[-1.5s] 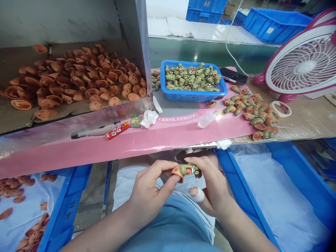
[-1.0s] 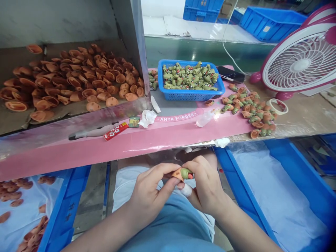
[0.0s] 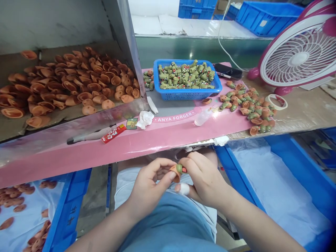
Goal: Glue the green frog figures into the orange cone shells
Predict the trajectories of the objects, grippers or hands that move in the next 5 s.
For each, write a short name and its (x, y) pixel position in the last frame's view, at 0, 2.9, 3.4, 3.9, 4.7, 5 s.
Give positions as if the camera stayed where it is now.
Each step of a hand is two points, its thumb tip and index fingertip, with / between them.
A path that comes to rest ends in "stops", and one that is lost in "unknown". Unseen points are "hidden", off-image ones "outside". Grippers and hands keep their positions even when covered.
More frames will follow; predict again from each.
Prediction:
clear glue bottle: (203, 117) (203, 117) (203, 117) (203, 118) (237, 170) (230, 172)
orange cone shell: (175, 172) (215, 108) stops
green frog figure: (181, 169) (220, 109) stops
orange cone shell: hidden hidden hidden (156, 173) (164, 160) (165, 163)
left hand: (175, 173)/(177, 169) (111, 72)/(109, 72) unknown

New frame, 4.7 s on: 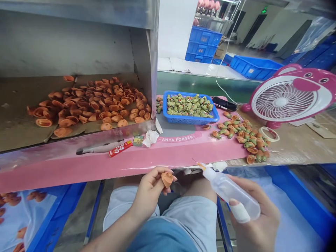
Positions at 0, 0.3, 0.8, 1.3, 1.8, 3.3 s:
clear glue bottle: (233, 194) (227, 196) (219, 217) (217, 217) (217, 221) (212, 217)
orange cone shell: (167, 179) (168, 183) (171, 187) stops
left hand: (169, 177)/(172, 174) (169, 180)/(172, 178) (172, 183)/(176, 181) (171, 182)/(174, 180) (171, 183)/(175, 181) (174, 183)/(176, 182)
right hand: (231, 198)/(230, 181) (221, 200)/(224, 185) (208, 222)/(220, 196) (209, 221)/(218, 197) (208, 223)/(220, 198) (208, 222)/(213, 199)

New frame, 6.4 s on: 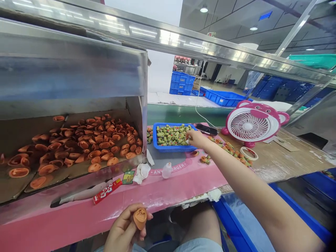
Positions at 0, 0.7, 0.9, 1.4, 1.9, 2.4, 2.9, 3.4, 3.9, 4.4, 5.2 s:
orange cone shell: (140, 218) (167, 217) (168, 218) (168, 218) (170, 218) (171, 218) (171, 215) (169, 216) (169, 217) (170, 221) (172, 228)
green frog figure: hidden (173, 214) (172, 214) (171, 216) (172, 218) (174, 217) (179, 214) (177, 219) (177, 220) (178, 228) (182, 235)
left hand: (146, 214)/(146, 208) (169, 213)/(171, 213) (169, 215)/(170, 213) (170, 214)/(172, 216) (171, 217)/(175, 216) (172, 220)/(175, 219) (164, 225)/(169, 212) (170, 228)/(168, 209) (173, 227)/(170, 210) (174, 232)/(171, 214) (176, 240)/(173, 217)
right hand: (184, 139)/(184, 137) (189, 217)/(176, 212) (189, 216)/(174, 212) (187, 218)/(172, 215) (187, 216)/(173, 219) (186, 219)/(174, 218) (181, 216)/(180, 212) (179, 217)/(185, 217) (178, 216)/(186, 222) (182, 230)/(186, 230) (185, 242)/(189, 235)

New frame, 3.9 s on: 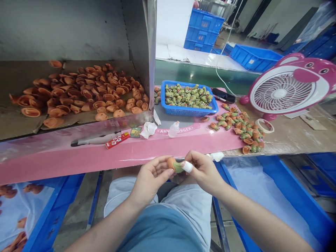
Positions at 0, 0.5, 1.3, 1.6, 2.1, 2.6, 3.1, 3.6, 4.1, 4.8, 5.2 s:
clear glue bottle: (174, 129) (174, 129) (174, 129) (174, 129) (174, 129) (174, 129) (174, 129) (174, 129) (181, 129) (183, 129) (185, 131)
orange cone shell: (172, 163) (172, 166) (174, 170) (174, 172) (175, 173) (174, 164) (201, 133) (209, 131) stops
green frog figure: (179, 166) (180, 171) (183, 176) (183, 178) (184, 179) (182, 168) (207, 133) (211, 128) stops
left hand: (175, 170)/(173, 159) (176, 173)/(174, 161) (177, 179)/(175, 163) (177, 181)/(174, 166) (178, 182)/(176, 167) (176, 171)/(174, 159) (140, 143)/(141, 133) (115, 88)/(119, 86) (116, 84)/(113, 82) (124, 83)/(123, 81) (131, 115)/(131, 114)
right hand: (181, 163)/(187, 168) (184, 172)/(187, 174) (186, 181)/(189, 177) (187, 184)/(189, 179) (188, 183)/(190, 181) (184, 167)/(184, 171) (208, 133)/(208, 130) (175, 139)/(181, 126) (176, 134)/(179, 127) (177, 133)/(180, 130) (185, 135)/(188, 130)

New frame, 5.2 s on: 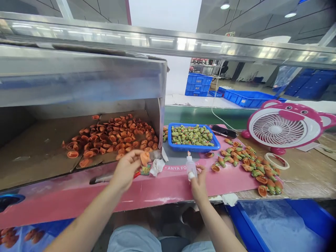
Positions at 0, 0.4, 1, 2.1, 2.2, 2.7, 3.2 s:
clear glue bottle: (191, 168) (228, 211) (220, 235) (215, 233) (215, 233) (212, 234) (211, 235)
orange cone shell: (145, 158) (170, 197) (177, 208) (175, 208) stops
left hand: (146, 156)/(146, 154) (173, 195)/(171, 193) (177, 204)/(177, 202) (175, 203)/(177, 202) stops
right hand: (191, 172)/(195, 166) (229, 219)/(227, 200) (217, 244)/(221, 214) (213, 241)/(217, 215) (212, 241)/(215, 214) (209, 240)/(211, 213) (207, 241)/(210, 214)

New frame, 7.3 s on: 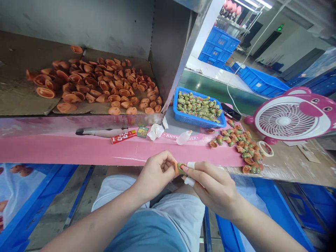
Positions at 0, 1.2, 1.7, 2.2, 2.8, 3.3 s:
orange cone shell: (176, 169) (179, 178) (180, 163) (178, 168) (179, 170) (180, 171)
green frog figure: (182, 169) (186, 174) (188, 166) (188, 175) (189, 177) (191, 177)
left hand: (177, 168)/(177, 168) (184, 171)/(180, 172) (177, 165)/(180, 161) (180, 172)/(180, 161) (181, 175)/(182, 164) (183, 181)/(183, 163)
right hand: (195, 176)/(182, 170) (200, 182)/(189, 176) (192, 166)/(190, 161) (194, 181)/(191, 173) stops

